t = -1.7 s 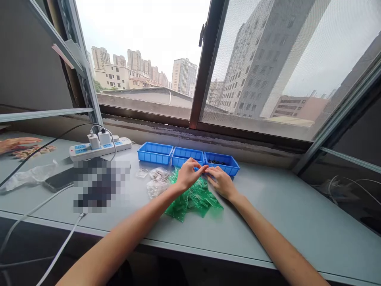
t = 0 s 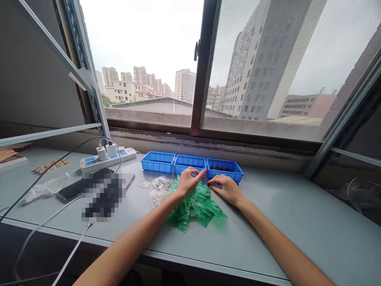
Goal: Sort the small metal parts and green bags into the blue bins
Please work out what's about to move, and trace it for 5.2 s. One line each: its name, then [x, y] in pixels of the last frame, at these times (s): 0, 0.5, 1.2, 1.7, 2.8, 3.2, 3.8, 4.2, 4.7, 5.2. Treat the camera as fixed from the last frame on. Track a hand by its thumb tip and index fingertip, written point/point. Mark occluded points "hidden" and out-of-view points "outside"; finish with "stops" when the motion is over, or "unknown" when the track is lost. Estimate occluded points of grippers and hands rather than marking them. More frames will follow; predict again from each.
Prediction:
small dark metal part: [208, 184] [208, 184] [211, 171] [210, 172] [228, 168] hidden hidden hidden hidden hidden
small green plastic bag: [220, 219] [220, 219] [220, 219] [220, 219] [220, 219] [220, 219] [222, 210] [209, 172] [212, 172] [184, 155]
left hand: [206, 170]/[204, 180] [205, 169]/[204, 180] [210, 171]/[209, 177] [210, 170]/[210, 177] [196, 162]/[201, 171] [197, 163]/[202, 171] [200, 163]/[204, 172] [213, 174]/[209, 177] [212, 172]/[208, 166] [184, 159]/[184, 162]
right hand: [210, 186]/[206, 187] [210, 187]/[206, 184] [209, 174]/[210, 169] [210, 173]/[211, 169] [227, 165]/[226, 168] [224, 166]/[224, 160] [210, 205]/[214, 199] [210, 174]/[211, 172] [216, 171]/[215, 173] [209, 174]/[208, 171]

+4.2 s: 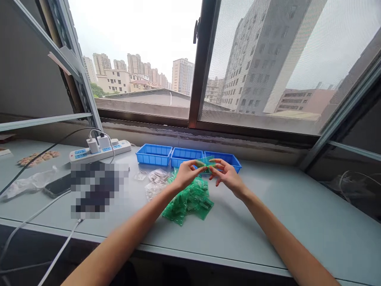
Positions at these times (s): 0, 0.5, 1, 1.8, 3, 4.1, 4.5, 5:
small green plastic bag: [206, 165] [209, 165] [180, 147] hidden hidden [178, 156] stops
small green plastic bag: hidden hidden hidden hidden [203, 179] [213, 172] [210, 175] [220, 169]
left hand: [210, 167]/[206, 170] [209, 165]/[205, 159] [180, 152]/[180, 155] [188, 162]/[184, 159] [201, 201]/[204, 200] [198, 203]/[204, 204] [197, 202]/[203, 206] [202, 201]/[204, 203]
right hand: [207, 167]/[208, 165] [213, 164]/[212, 166] [206, 167]/[205, 163] [198, 183]/[197, 176] [199, 181]/[199, 178] [207, 171]/[206, 172] [206, 175]/[203, 176] [215, 166]/[213, 165]

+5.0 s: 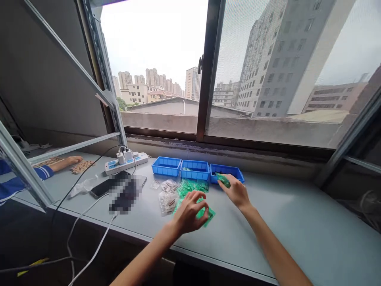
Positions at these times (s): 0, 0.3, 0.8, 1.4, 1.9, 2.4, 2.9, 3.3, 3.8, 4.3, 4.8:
small green plastic bag: [224, 181] [231, 174] [221, 179] [218, 177] [211, 180] [203, 172] [189, 162] [189, 166] hidden hidden hidden
small green plastic bag: hidden hidden hidden hidden hidden hidden hidden hidden hidden [205, 190] [210, 183]
left hand: [205, 209]/[207, 211] [198, 175]/[202, 170] [197, 172]/[195, 165] [191, 165]/[189, 160] [209, 177]/[207, 178] [201, 171]/[198, 177] [185, 161]/[187, 164] [186, 165]/[187, 168] [192, 169]/[192, 171] [199, 170]/[199, 172] [211, 180]/[203, 189]
right hand: [219, 179]/[218, 177] [226, 172]/[227, 172] [216, 179]/[218, 174] [215, 176]/[219, 175] [213, 178]/[213, 180] [208, 180]/[208, 176] [209, 182]/[208, 180] [209, 190]/[206, 186] [208, 192]/[204, 187] [208, 196]/[204, 188] [215, 180]/[213, 181]

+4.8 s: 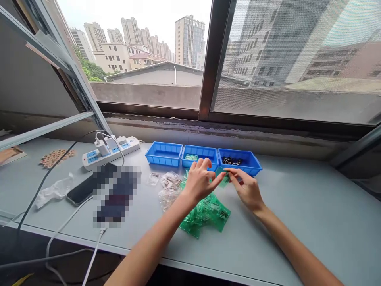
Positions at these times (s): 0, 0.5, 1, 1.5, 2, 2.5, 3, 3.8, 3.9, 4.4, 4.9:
small green plastic bag: [222, 177] [226, 167] [231, 169] [213, 158] [192, 151] hidden hidden hidden hidden hidden hidden
small green plastic bag: [218, 215] [218, 215] [218, 215] [218, 215] [218, 215] [218, 215] [221, 216] [225, 181] [228, 176] [229, 169] [214, 160]
left hand: [225, 174]/[213, 184] [222, 169]/[217, 171] [220, 167]/[218, 161] [209, 159]/[206, 164] [188, 152]/[186, 156] [202, 165]/[201, 162] [206, 165]/[203, 163] [228, 179]/[221, 176] [230, 177]/[222, 177] [218, 171]/[226, 170] [212, 159]/[208, 162]
right hand: [228, 173]/[223, 172] [231, 172]/[229, 164] [236, 172]/[234, 174] [230, 170]/[233, 159] [221, 182]/[217, 176] [214, 195]/[213, 190] [219, 224]/[212, 196] [226, 186]/[226, 174] [228, 180]/[228, 172] [238, 175]/[232, 181] [238, 169]/[237, 157]

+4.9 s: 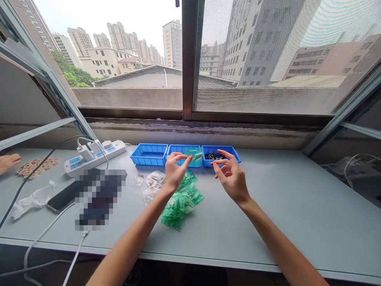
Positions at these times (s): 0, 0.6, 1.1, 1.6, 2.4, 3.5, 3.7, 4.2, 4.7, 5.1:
small green plastic bag: [194, 157] [188, 149] [194, 157] hidden hidden hidden hidden hidden hidden hidden
small green plastic bag: hidden [187, 180] [187, 180] [188, 180] [193, 164] [199, 176] [203, 169] [185, 149] [190, 156] hidden
left hand: [192, 157]/[190, 160] [183, 144]/[185, 148] [193, 153]/[190, 163] [192, 185]/[191, 177] [189, 159]/[192, 162] [197, 170]/[196, 172] [203, 175]/[198, 179] [181, 146]/[182, 155] [191, 156]/[191, 154] [196, 170]/[195, 174]
right hand: [213, 164]/[214, 153] [211, 168]/[206, 161] [209, 170]/[204, 166] [203, 180]/[198, 182] [203, 173]/[203, 165] [209, 174]/[209, 183] [208, 170]/[213, 163] [209, 174]/[202, 169] [194, 188]/[192, 183] [196, 204]/[195, 189]

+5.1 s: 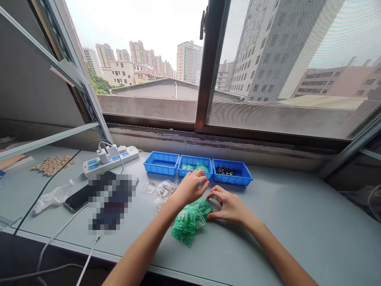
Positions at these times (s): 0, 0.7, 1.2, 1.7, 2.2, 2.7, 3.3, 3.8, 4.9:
small green plastic bag: [205, 209] [209, 190] [217, 183] [221, 181] [209, 161] [187, 166] [186, 169] hidden hidden
small green plastic bag: hidden hidden hidden hidden hidden hidden [187, 190] [198, 192] [203, 175]
left hand: [209, 182]/[208, 186] [214, 189]/[205, 189] [213, 181]/[213, 187] [214, 180]/[215, 179] [199, 174]/[197, 162] [172, 163]/[174, 158] [175, 161]/[177, 159] [194, 172]/[197, 172] [206, 175]/[202, 174]
right hand: [207, 218]/[207, 202] [210, 195]/[212, 193] [218, 189]/[215, 193] [228, 184]/[227, 183] [214, 160]/[215, 159] [188, 165]/[188, 163] [185, 198]/[180, 187] [202, 191]/[198, 196] [206, 180]/[205, 174]

